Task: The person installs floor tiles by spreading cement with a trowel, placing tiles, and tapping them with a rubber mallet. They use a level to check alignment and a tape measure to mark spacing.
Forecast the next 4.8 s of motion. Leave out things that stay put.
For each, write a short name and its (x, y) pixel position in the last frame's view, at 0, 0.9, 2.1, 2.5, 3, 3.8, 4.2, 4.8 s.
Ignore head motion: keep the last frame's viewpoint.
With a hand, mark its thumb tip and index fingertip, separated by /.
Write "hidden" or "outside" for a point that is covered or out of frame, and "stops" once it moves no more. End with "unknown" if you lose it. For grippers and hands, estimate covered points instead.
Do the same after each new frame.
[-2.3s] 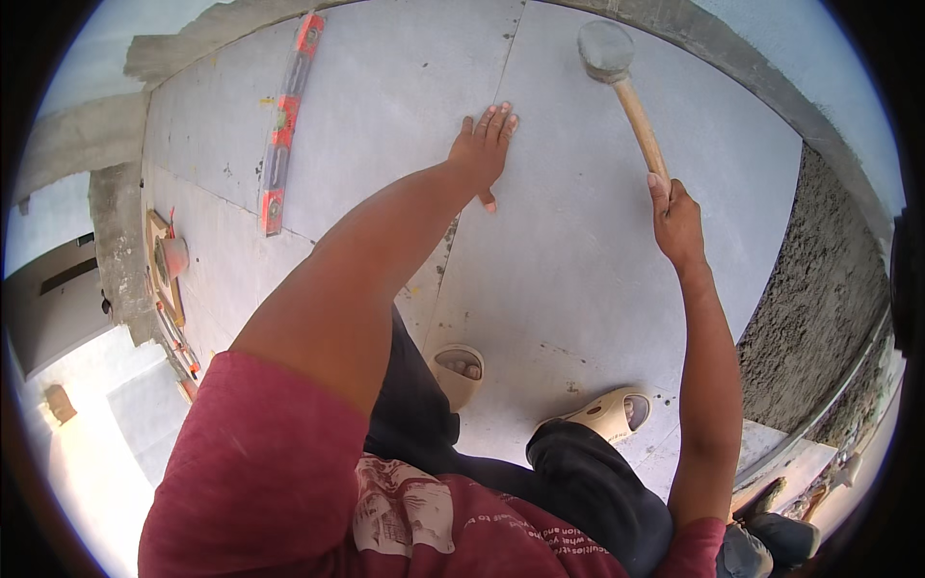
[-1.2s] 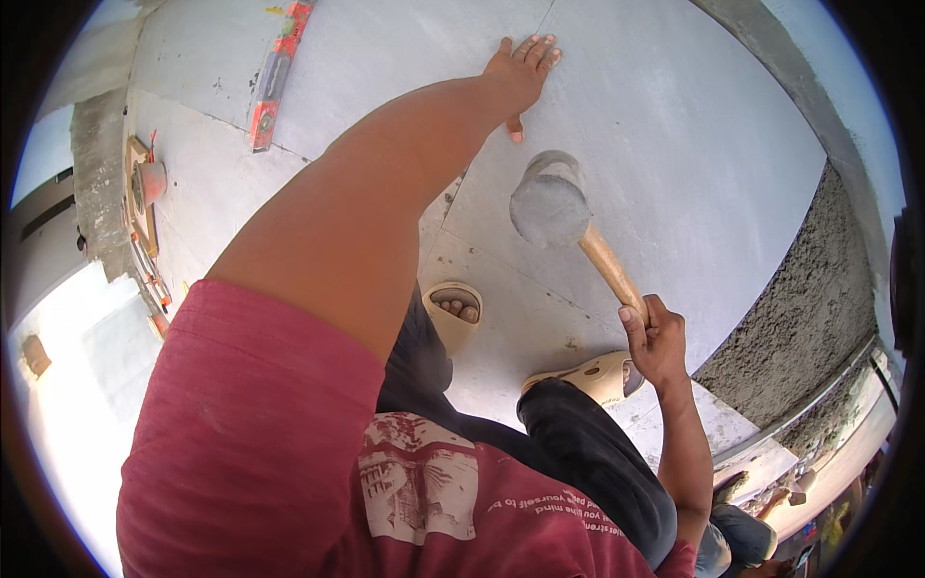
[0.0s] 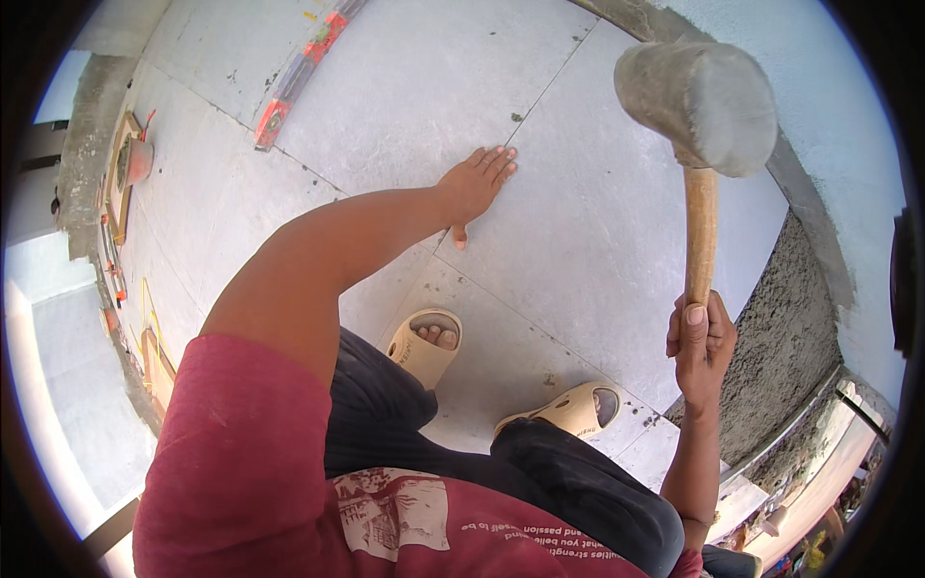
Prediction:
rubber mallet with wooden handle: (701, 188) (678, 128) (794, 126) (797, 176) (755, 110) (696, 149) (760, 165) (720, 225)
left hand: (458, 242)/(511, 164) (479, 237)/(521, 172) (570, 169)/(597, 94) (574, 167)/(600, 93) (575, 173)/(595, 98) (588, 170)/(610, 97) unknown
right hand: (697, 304)/(677, 312) (698, 185)/(689, 205) (771, 198)/(751, 222) (772, 233)/(749, 251) (743, 189)/(723, 215) (702, 208)/(696, 235) (736, 217)/(720, 238) (698, 303)/(679, 331)

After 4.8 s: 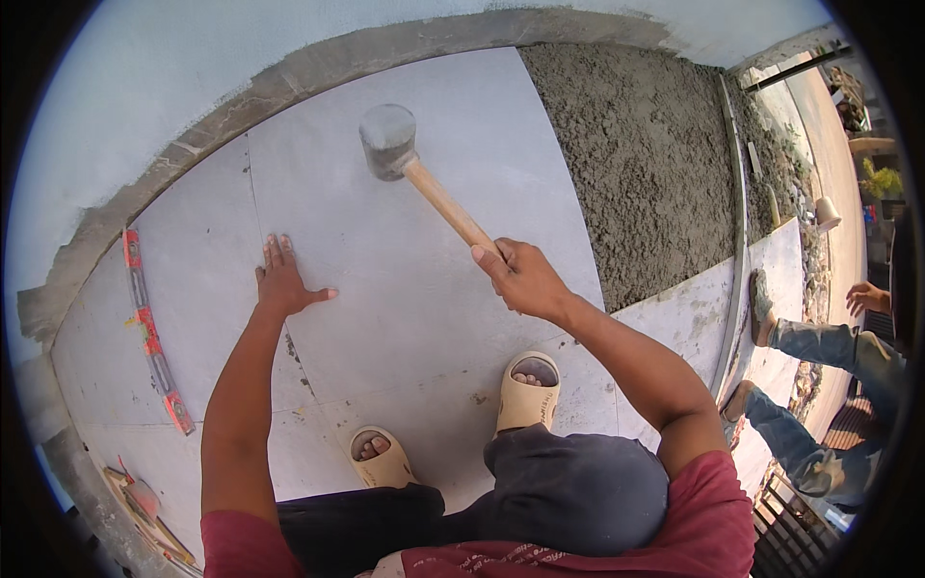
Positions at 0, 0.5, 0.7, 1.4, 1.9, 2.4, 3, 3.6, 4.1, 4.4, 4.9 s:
rubber mallet with wooden handle: (421, 178) (405, 154) (412, 74) (459, 224) (460, 200) (460, 147) (596, 205) (581, 434) (591, 399) (591, 382) (610, 418)
left hand: (333, 298)/(280, 239) (336, 321)/(282, 258) (350, 313)/(295, 257) unknown
right hand: (474, 250)/(497, 278) (458, 197)/(485, 211) (482, 161)/(496, 198) (486, 281)/(489, 308) (487, 265)/(490, 293) (501, 227)/(511, 239) (593, 288)/(584, 300) (560, 483)/(540, 494) (599, 445)/(594, 465) (597, 433)/(584, 455) (577, 456)/(576, 467)

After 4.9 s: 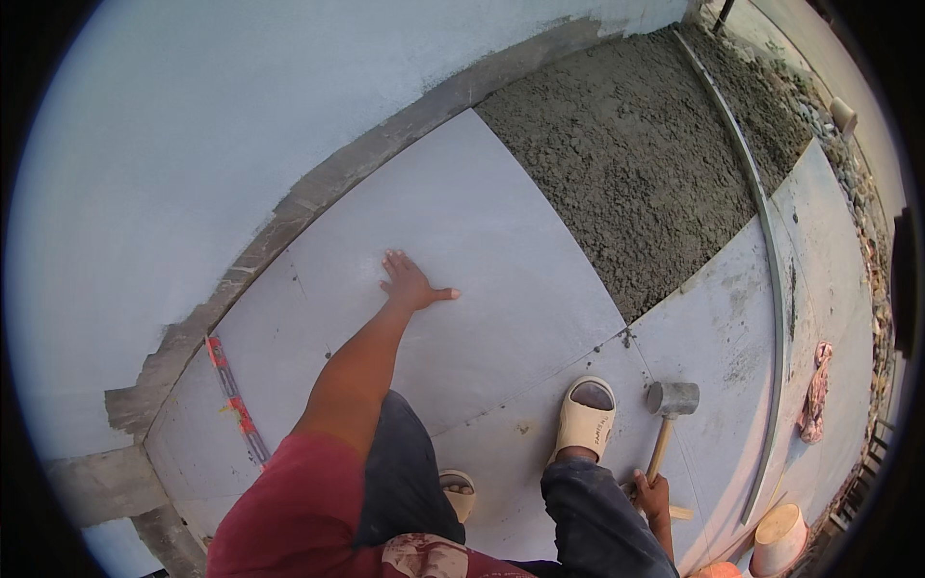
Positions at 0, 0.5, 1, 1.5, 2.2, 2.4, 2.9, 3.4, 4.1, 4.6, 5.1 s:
rubber mallet with wooden handle: (666, 428) (671, 389) (674, 412) (678, 441) (660, 444) (661, 428) (719, 474) (718, 483) (726, 470) (740, 355) (600, 179)
left hand: (457, 297)/(401, 253) (387, 339)/(395, 345) (426, 326)/(404, 311) (449, 326)/(424, 260) (460, 308)/(416, 250) (460, 311)/(418, 251) (572, 352)/(527, 318) (638, 388)/(643, 331) (448, 317)/(417, 254) (450, 320)/(416, 256) (446, 315)/(407, 255)
right hand: (637, 472)/(639, 483) (670, 403)/(701, 367) (692, 390)/(702, 371) (703, 465)/(725, 449) (681, 460)/(702, 451) (682, 440)/(706, 432) (734, 492)/(750, 492) (728, 500)/(758, 496) (772, 488)/(762, 459) (778, 349)/(745, 308) (598, 212)/(575, 222)

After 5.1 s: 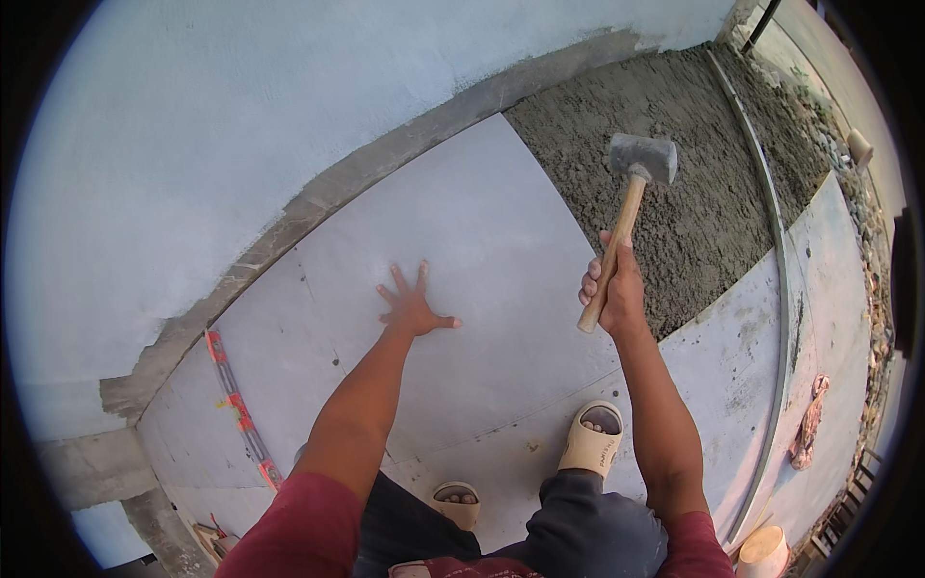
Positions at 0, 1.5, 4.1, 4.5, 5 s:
rubber mallet with wooden handle: (632, 202) (518, 163) (502, 267) (519, 268) (462, 190)
left hand: (462, 329)/(422, 264) (462, 326)/(427, 263) (432, 260)/(387, 262) stops
right hand: (628, 237)/(602, 245) (526, 211)/(527, 236) (549, 364)/(559, 373) (559, 364)/(568, 375) (523, 285)/(534, 301)

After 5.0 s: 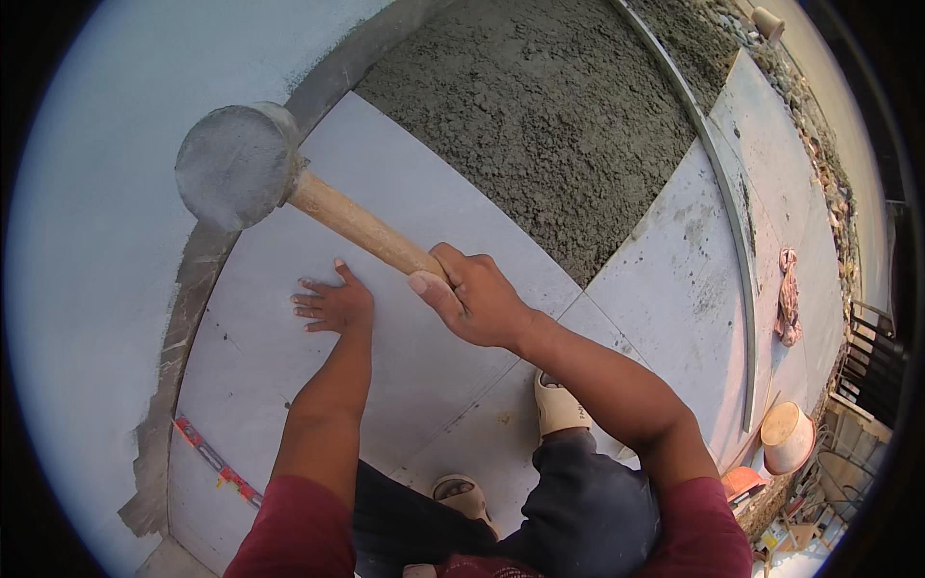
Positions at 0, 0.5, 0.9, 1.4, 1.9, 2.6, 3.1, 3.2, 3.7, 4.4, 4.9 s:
rubber mallet with wooden handle: (318, 199) (360, 227) (365, 220) (442, 267) (445, 278) (461, 263) (436, 378) (397, 375) (361, 387) (274, 247) (241, 228)
right hand: (417, 279)/(441, 287) (390, 259)/(415, 268) (382, 252)/(410, 260) (468, 313)/(491, 313) (502, 341)/(521, 348) (502, 305)/(516, 326) (457, 390)/(471, 371) (453, 392)/(470, 374) (435, 403)/(462, 394) (343, 328)/(370, 323) (287, 326)/(313, 320)

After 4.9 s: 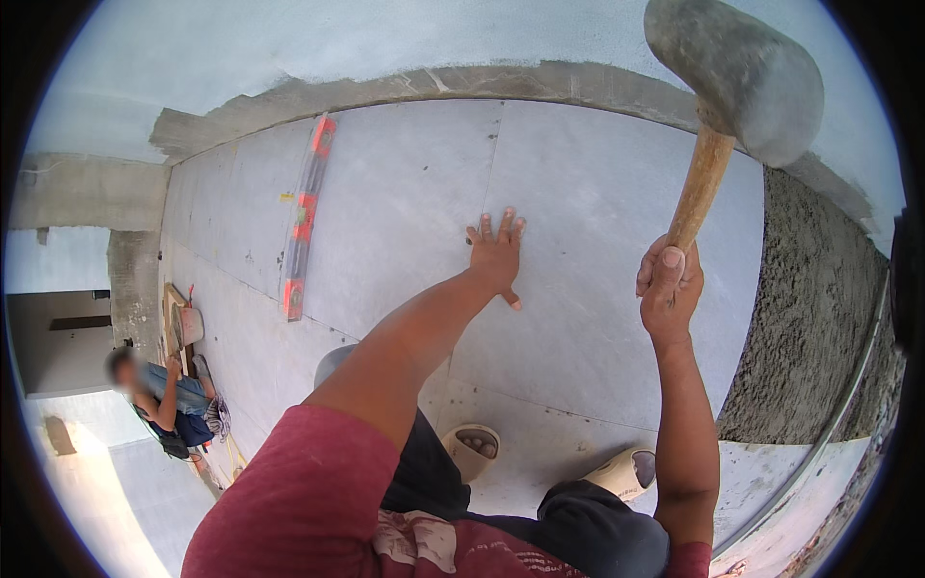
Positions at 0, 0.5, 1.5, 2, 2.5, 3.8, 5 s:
rubber mallet with wooden handle: (713, 152) (681, 217) (698, 209) (668, 314) (666, 323) stops
cement trowel with wooden handle: outside outside outside outside (584, 559) (804, 200) (766, 424)
right hand: (661, 241)/(654, 255) (647, 254)/(647, 277) (690, 281)/(686, 299) (667, 387)/(677, 385) outside/(581, 575) (811, 219)/(816, 219) (767, 421)/(769, 423)

